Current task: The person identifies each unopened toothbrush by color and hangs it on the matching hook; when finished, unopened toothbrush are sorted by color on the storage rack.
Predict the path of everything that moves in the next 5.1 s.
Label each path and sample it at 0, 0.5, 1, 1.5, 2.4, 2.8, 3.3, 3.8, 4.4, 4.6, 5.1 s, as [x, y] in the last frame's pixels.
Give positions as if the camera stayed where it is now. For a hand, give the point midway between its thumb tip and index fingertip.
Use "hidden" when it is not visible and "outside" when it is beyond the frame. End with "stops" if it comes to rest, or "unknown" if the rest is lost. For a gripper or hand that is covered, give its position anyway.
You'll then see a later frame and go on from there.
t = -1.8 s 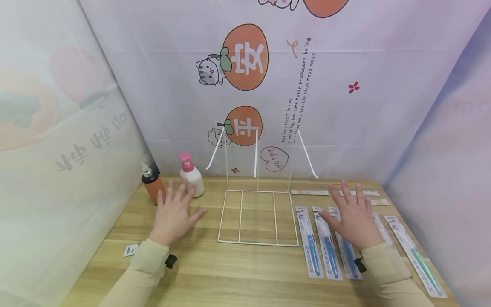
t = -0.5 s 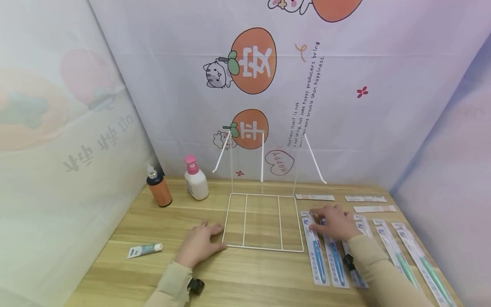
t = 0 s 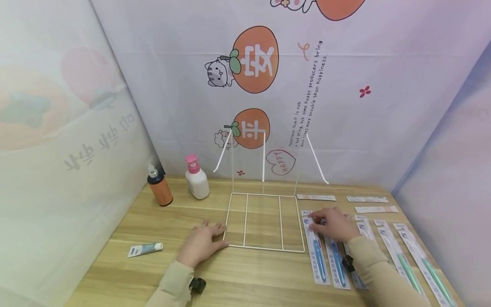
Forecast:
packaged blue toothbrush: [315, 246] [312, 231] [286, 216] [265, 215] [264, 178] [263, 167] [266, 164] stops
right hand: [313, 222] [313, 206] [294, 199] [270, 199] [271, 164] [271, 153] [271, 150] [272, 152] [310, 195] [321, 209] [337, 227]

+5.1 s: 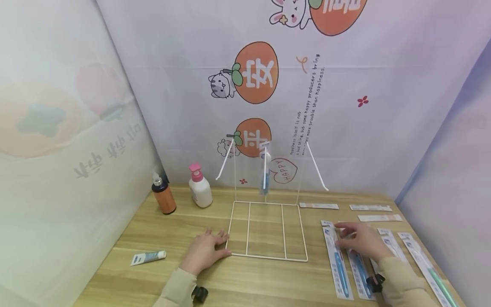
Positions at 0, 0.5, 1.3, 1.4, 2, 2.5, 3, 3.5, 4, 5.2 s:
packaged blue toothbrush: [337, 258] [337, 258] [338, 259] [337, 259] [321, 243] [286, 226] [267, 221] [267, 205] [264, 185] [266, 176]
right hand: [340, 235] [335, 234] [335, 234] [335, 233] [321, 217] [291, 208] [271, 207] [269, 191] [271, 171] [273, 167]

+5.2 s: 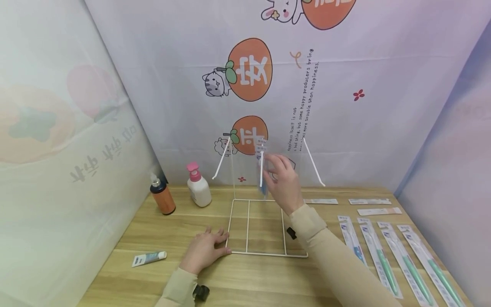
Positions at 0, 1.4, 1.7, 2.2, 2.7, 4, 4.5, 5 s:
packaged blue toothbrush: [355, 249] [355, 249] [355, 249] [358, 253] [353, 245] [271, 218] [265, 209] [262, 192]
right hand: [270, 164] [353, 228] [351, 229] [351, 228] [346, 217] [273, 201] [268, 196] [266, 182]

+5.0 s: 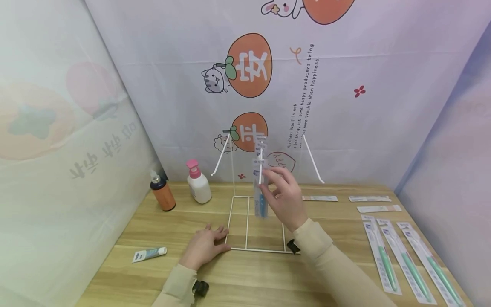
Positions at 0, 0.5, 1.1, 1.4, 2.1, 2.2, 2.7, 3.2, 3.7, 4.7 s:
right hand: [266, 179] [268, 170] [268, 168] [267, 169] [292, 180] [304, 184] [359, 203] [377, 220] [373, 228] [370, 223]

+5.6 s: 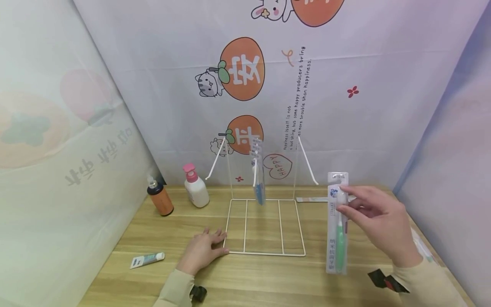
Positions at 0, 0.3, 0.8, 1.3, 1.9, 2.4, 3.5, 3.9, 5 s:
packaged green toothbrush: [338, 223] [328, 227] [312, 212] [300, 184] [297, 171] [298, 169] stops
right hand: [347, 201] [334, 206] [319, 195] [308, 170] [305, 156] [305, 154] [316, 166] [345, 196] [394, 232]

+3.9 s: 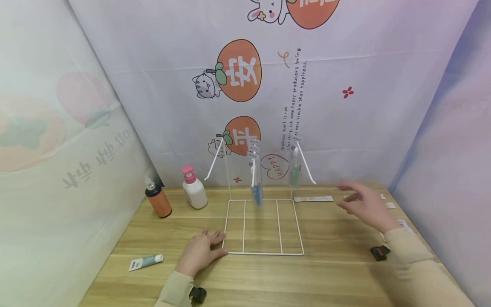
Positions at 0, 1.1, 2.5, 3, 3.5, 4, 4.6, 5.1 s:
packaged green toothbrush: [399, 252] [401, 258] [345, 220] [328, 218] [317, 206] [303, 185] [300, 175] [298, 173]
right hand: [342, 194] [390, 230] [345, 198] [325, 202] [316, 193] [306, 169] [304, 161] [304, 160]

